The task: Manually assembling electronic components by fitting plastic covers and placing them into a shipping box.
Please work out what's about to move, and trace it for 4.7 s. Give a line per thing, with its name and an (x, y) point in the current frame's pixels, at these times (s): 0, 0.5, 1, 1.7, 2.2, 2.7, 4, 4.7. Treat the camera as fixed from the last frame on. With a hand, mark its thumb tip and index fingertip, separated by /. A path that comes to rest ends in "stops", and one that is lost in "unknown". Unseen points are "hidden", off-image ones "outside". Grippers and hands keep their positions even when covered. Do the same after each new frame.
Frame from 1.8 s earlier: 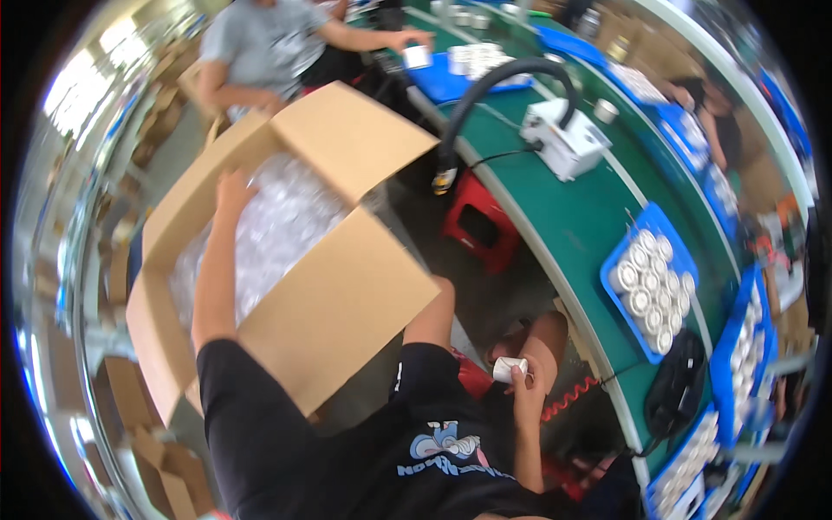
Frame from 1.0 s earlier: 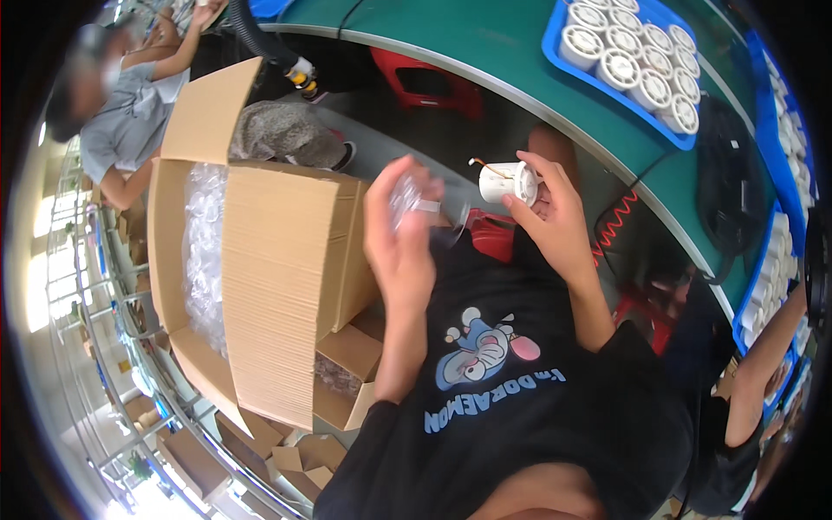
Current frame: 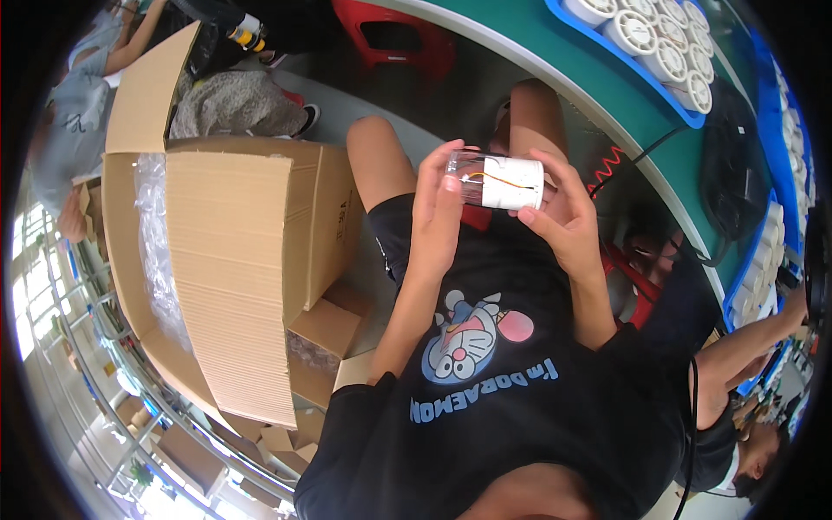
white cylindrical fan motor with wire: (512, 183) (520, 207) (515, 216) (514, 203) (513, 197) (522, 185) hidden hidden
clear plastic cover: (476, 179) (509, 209) (507, 217) (510, 206) (510, 200) (519, 189) hidden hidden
left hand: (451, 176)/(460, 143) (505, 245)/(487, 177) (509, 254)/(486, 193) (523, 240)/(487, 194) (501, 215)/(496, 192) (479, 185)/(533, 213) (453, 67)/(500, 86) (316, 341)/(326, 313)
right hand: (524, 213)/(532, 151) (539, 239)/(531, 166) (543, 233)/(520, 171) (558, 189)/(510, 161) (565, 190)/(516, 159) (509, 229)/(541, 154) unknown

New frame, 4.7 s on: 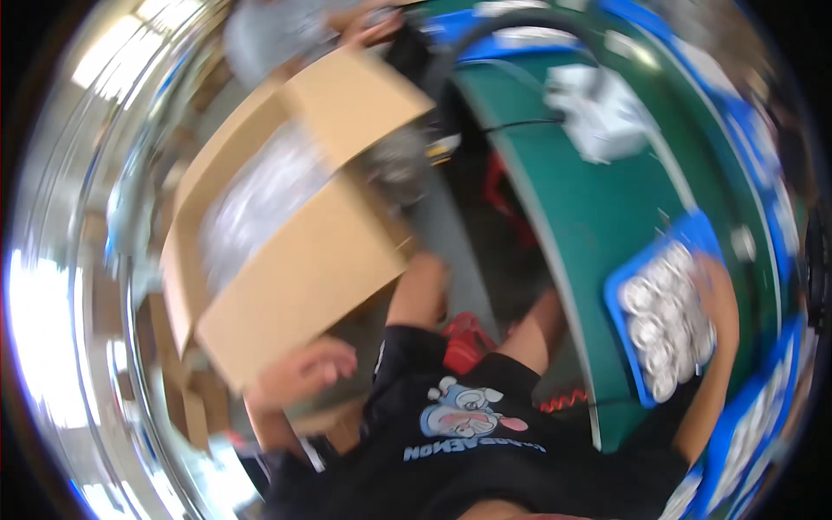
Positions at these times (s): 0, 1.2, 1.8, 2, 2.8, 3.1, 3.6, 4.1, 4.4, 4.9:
white cylindrical fan motor with wire: hidden (582, 304) (498, 337) (495, 342) (524, 320) (515, 342) (506, 380) (492, 382) (484, 385) (497, 388)
clear plastic cover: hidden hidden (248, 275) (470, 299) (481, 287) (482, 321) (493, 376) (486, 380) (474, 382) (461, 377)
left hand: (338, 364)/(352, 353) (337, 181)/(331, 161) (219, 251)/(268, 241) (438, 267)/(474, 279) (475, 299)/(479, 262) (470, 339)/(483, 298) (476, 396)/(489, 359) (472, 402)/(482, 363) (461, 402)/(468, 366) (453, 397)/(455, 369)
right hand: (706, 274)/(706, 253) (617, 326)/(606, 296) (527, 336)/(515, 324) (519, 340)/(512, 327) (517, 330)/(539, 308) (508, 359)/(530, 330) (503, 405)/(531, 362) (492, 408)/(520, 364) (480, 414)/(510, 369) (495, 412)/(522, 372)

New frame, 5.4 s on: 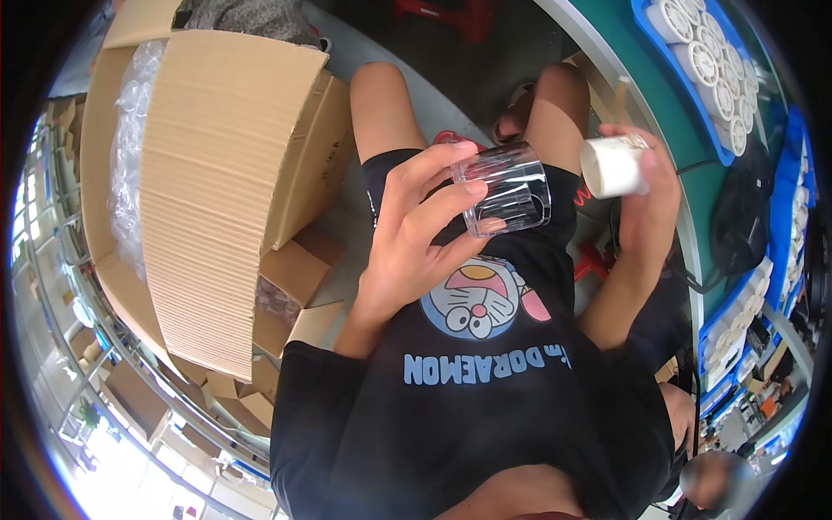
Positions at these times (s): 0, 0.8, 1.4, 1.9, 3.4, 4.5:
white cylindrical fan motor with wire: (614, 166) (525, 186) (472, 136) (477, 140) (522, 143) (538, 111)
clear plastic cover: (504, 190) (407, 185) hidden hidden hidden hidden
left hand: (501, 224)/(489, 181) (422, 215)/(381, 173) (293, 343)/(279, 345) (241, 397)/(223, 392) (382, 54)/(438, 36) (461, 106)/(444, 36)
right hand: (653, 148)/(620, 129) (573, 141)/(508, 150) (485, 105)/(464, 115) (502, 112)/(482, 118) (552, 127)/(532, 125) (539, 130)/(554, 85)

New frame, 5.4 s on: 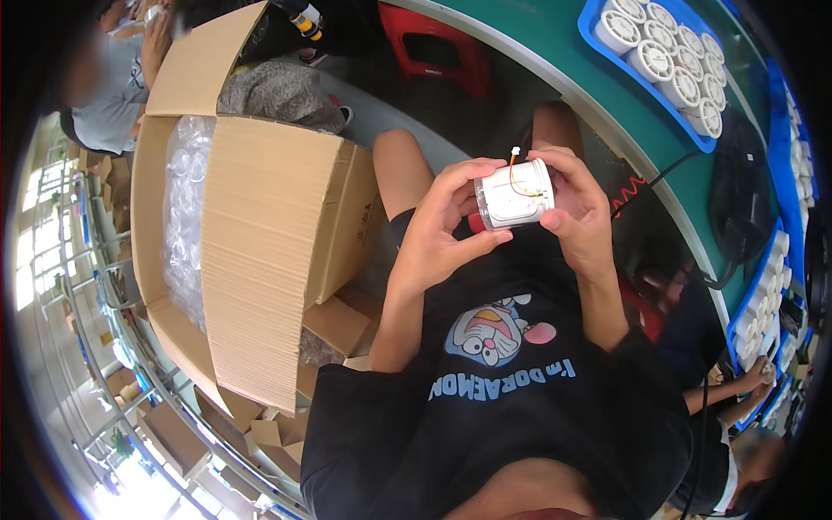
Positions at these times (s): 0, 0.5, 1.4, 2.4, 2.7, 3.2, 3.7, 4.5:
white cylindrical fan motor with wire: (519, 192) (511, 198) (553, 169) hidden outside outside stops
clear plastic cover: (510, 195) (506, 201) (549, 174) hidden outside outside stops
white cylindrical fan motor with wire: hidden hidden hidden hidden hidden hidden outside (359, 77)
left hand: (509, 240)/(496, 167) (511, 242)/(490, 173) (494, 157)/(557, 199) (456, 188)/(461, 209) (440, 194)/(449, 207) (476, 237)/(477, 227) (186, 219)/(185, 216) (183, 172)/(185, 170)
right hand: (542, 221)/(537, 155) (537, 213)/(530, 160) (539, 218)/(577, 126) unknown

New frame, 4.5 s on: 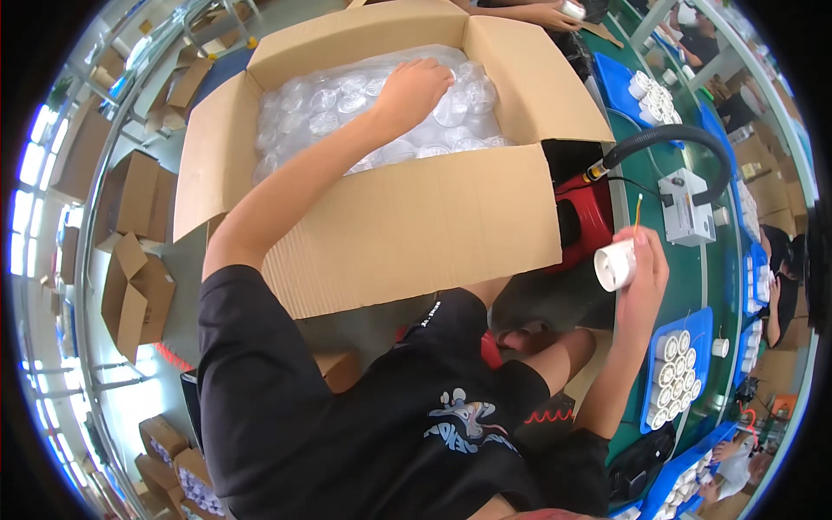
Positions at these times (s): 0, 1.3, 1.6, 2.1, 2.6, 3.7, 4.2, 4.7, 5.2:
white cylindrical fan motor with wire: (616, 264) (539, 224) (548, 254) (549, 271) (548, 276) hidden (532, 281) (535, 285) (527, 283)
thin translucent plastic wrap: (377, 114) (358, 135) (343, 117) (352, 118) (333, 115) (342, 95) (327, 78) (275, 92) (303, 141)
left hand: (447, 86)/(445, 85) (367, 128)/(364, 127) (348, 100)/(344, 100) (354, 105)/(347, 101) (340, 94)/(338, 89) (346, 82)/(344, 78) (325, 54)/(323, 55) (259, 67)/(262, 70) (318, 130)/(311, 124)
right hand: (644, 234)/(627, 236) (531, 181)/(535, 188) (546, 216)/(545, 219) (551, 234)/(547, 236) (551, 241)/(547, 241) unknown

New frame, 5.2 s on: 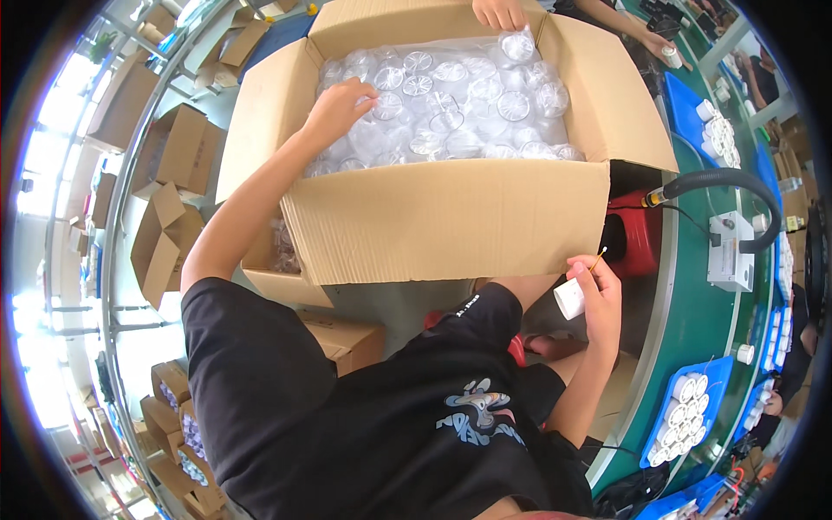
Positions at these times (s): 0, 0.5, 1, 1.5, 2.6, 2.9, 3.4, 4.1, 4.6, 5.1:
white cylindrical fan motor with wire: (571, 298) (570, 298) (568, 298) (569, 300) (570, 312) (568, 312) (561, 314) stops
thin translucent plastic wrap: (364, 114) (369, 123) (377, 106) (322, 58) (355, 82) (353, 55) (335, 109) (337, 78) (331, 106) (332, 98)
left hand: (381, 105)/(374, 99) (375, 85)/(372, 81) (374, 72)/(368, 71) (306, 26)/(307, 26) (374, 48)/(371, 46) (328, 14)/(329, 16) (355, 95)/(344, 94) (340, 71)/(331, 69) (338, 69)/(336, 71) (342, 71)/(337, 73)
right hand: (580, 262)/(575, 262) (579, 264)/(573, 264) (577, 264)/(571, 265) (578, 267)/(571, 267) (579, 277)/(573, 275) (578, 277)/(571, 276) (573, 280)/(567, 279) stops

